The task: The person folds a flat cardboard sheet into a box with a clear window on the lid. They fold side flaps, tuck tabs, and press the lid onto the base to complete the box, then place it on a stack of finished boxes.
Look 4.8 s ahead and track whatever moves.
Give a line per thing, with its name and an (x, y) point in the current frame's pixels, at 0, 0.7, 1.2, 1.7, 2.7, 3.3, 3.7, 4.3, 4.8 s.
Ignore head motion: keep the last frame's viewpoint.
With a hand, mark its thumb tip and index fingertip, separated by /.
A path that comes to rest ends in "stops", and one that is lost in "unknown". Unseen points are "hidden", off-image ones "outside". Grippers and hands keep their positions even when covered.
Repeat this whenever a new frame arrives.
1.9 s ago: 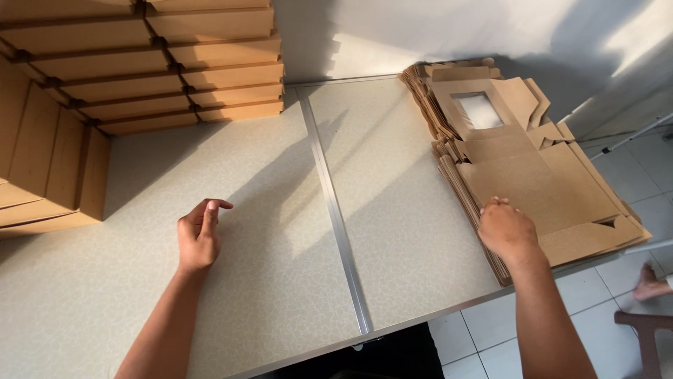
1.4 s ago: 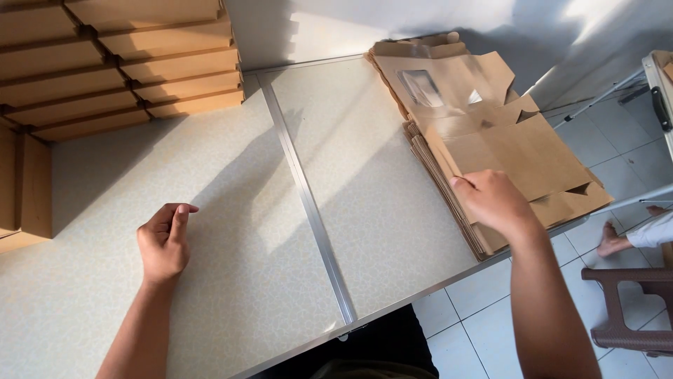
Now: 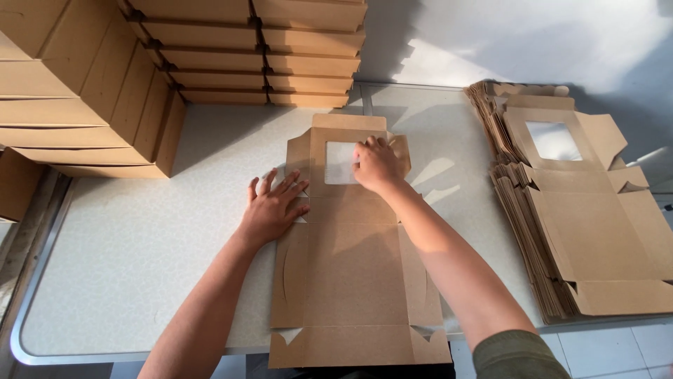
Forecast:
brown cardboard box blank with clear window: (355, 234) (348, 239) (343, 237) (342, 239) (355, 239) (355, 236) (351, 231) (349, 213) (351, 208)
left hand: (309, 205)/(306, 182) (309, 208)/(304, 184) (346, 164)/(325, 136) (344, 168)/(326, 136) (343, 166)/(326, 136) (345, 164)/(330, 137) (363, 194)/(362, 162) (391, 221)/(385, 176) (391, 217)/(379, 171)
right hand: (357, 165)/(360, 159) (351, 137)/(354, 140) (349, 131)/(355, 136) (325, 128)/(350, 124) (388, 136)/(397, 140) (385, 164)/(387, 150) (378, 167)/(380, 152) (381, 153)/(375, 137) (382, 165)/(380, 141)

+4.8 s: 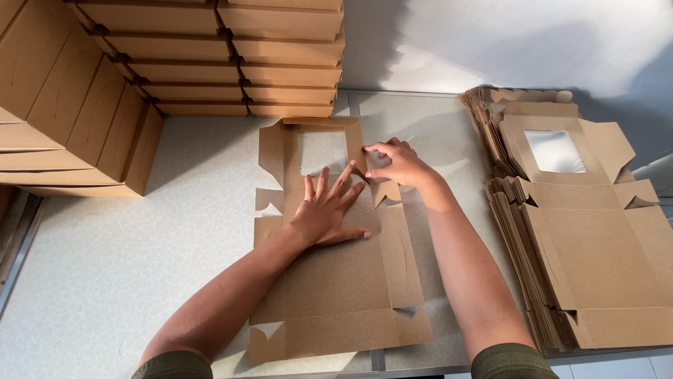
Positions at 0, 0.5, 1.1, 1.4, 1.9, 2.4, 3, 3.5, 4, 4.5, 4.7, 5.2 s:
brown cardboard box blank with clear window: (332, 224) (331, 227) (331, 225) (332, 224) (322, 224) stops
left hand: (372, 237)/(362, 186) (371, 237)/(362, 185) (370, 237)/(362, 185) (370, 237)/(363, 185) (362, 241)/(356, 188) (355, 238)/(340, 180) (357, 236)/(349, 195) (359, 234)/(350, 194) (359, 233)/(348, 198) (355, 241)/(342, 195) stops
right hand: (367, 177)/(366, 152) (362, 154)/(370, 152) (357, 121)/(379, 128) (365, 150)/(375, 151) (378, 192)/(374, 177) (358, 204)/(355, 195) (361, 206)/(364, 198) (361, 193)/(365, 188) (389, 204)/(389, 189) (365, 259)/(383, 249) (368, 278)/(390, 259) (360, 236)/(386, 235)

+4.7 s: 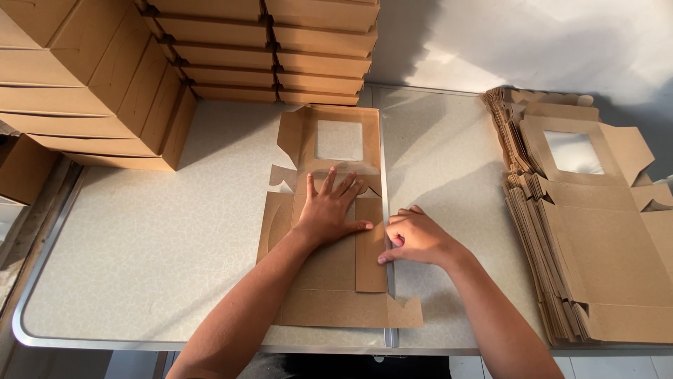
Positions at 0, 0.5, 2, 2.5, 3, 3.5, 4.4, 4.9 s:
left hand: (374, 228)/(361, 183) (375, 228)/(362, 184) (375, 242)/(361, 185) (375, 242)/(366, 193) (368, 255)/(368, 200) (367, 254)/(369, 200) (375, 238)/(354, 215) (276, 169)/(276, 161)
right hand: (383, 264)/(406, 247) (376, 224)/(402, 225) (379, 304)/(415, 302) (381, 324)/(378, 292) (384, 334)/(380, 269) (389, 336)/(378, 274) (369, 186)/(378, 153) (374, 187)/(373, 162)

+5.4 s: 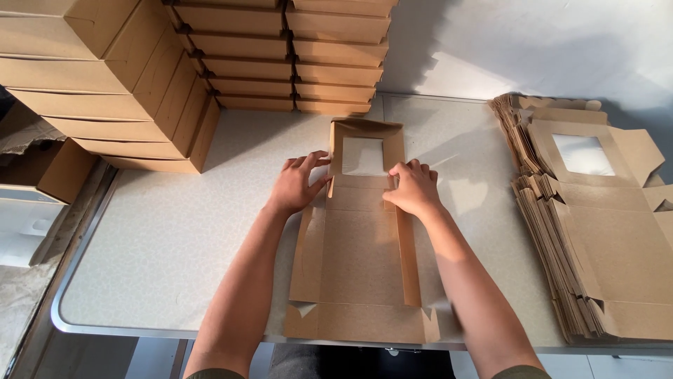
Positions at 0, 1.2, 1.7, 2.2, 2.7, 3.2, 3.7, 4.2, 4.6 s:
left hand: (326, 179)/(327, 156) (328, 175)/(328, 171) (328, 164)/(327, 162) (329, 145)/(320, 142) (332, 129)/(325, 130) (328, 147)/(327, 147) (313, 178)/(313, 176) (335, 202)/(338, 201) (325, 201)/(325, 199)
right hand: (384, 195)/(393, 177) (358, 179)/(350, 160) (359, 177)/(352, 159) (358, 176)/(352, 158) (358, 175)/(352, 157) (357, 175)/(352, 157) (361, 174)/(355, 156) (355, 180)/(353, 159) (357, 193)/(354, 159)

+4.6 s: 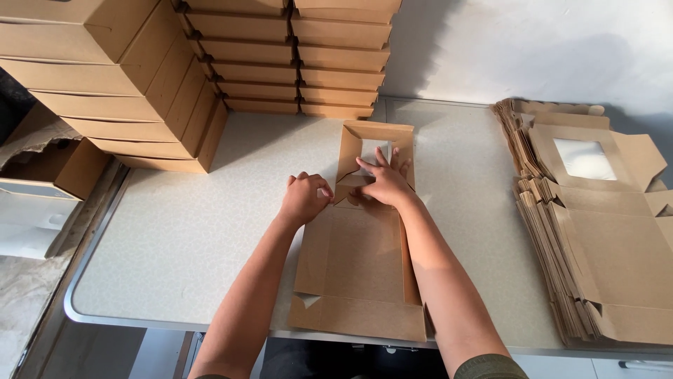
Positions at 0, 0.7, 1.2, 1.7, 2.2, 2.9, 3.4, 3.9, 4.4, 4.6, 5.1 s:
left hand: (329, 201)/(329, 198) (334, 187)/(332, 186) (332, 190)/(330, 187) (332, 202)/(331, 201) (324, 199)/(313, 209) (352, 211)/(340, 215) (351, 220)/(346, 212) (338, 205)/(336, 200) (335, 205)/(333, 201) (335, 207)/(333, 204) (333, 213)/(335, 209)
right hand: (360, 193)/(357, 161) (354, 192)/(358, 161) (349, 193)/(358, 161) (350, 194)/(358, 161) (349, 194)/(357, 161) (353, 212)/(361, 171) (352, 218)/(359, 179) (358, 223)/(360, 197) (347, 223)/(358, 192) stops

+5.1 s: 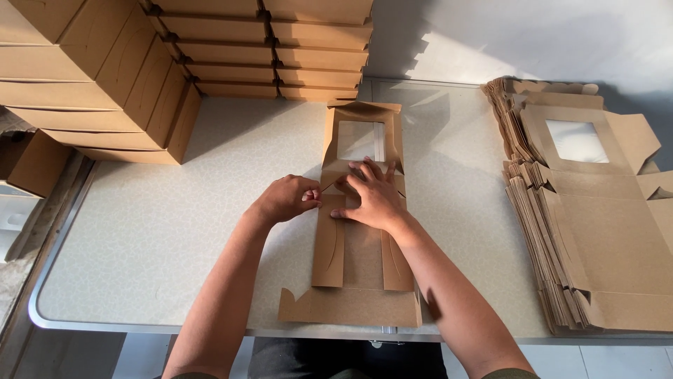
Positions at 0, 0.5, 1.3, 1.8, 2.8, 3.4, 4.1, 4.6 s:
left hand: (315, 206)/(317, 201) (316, 226)/(316, 221) (314, 275)/(315, 272) (305, 277)/(306, 275) (282, 284)/(331, 270) (327, 301)/(326, 262) (322, 281)/(319, 256) (325, 291)/(323, 254)
right hand: (329, 217)/(340, 183) (331, 217)/(340, 182) (330, 215)/(340, 182) (334, 212)/(344, 181) (331, 285)/(333, 261) (326, 279)/(341, 261) (337, 306)/(343, 264) (336, 303)/(342, 263)

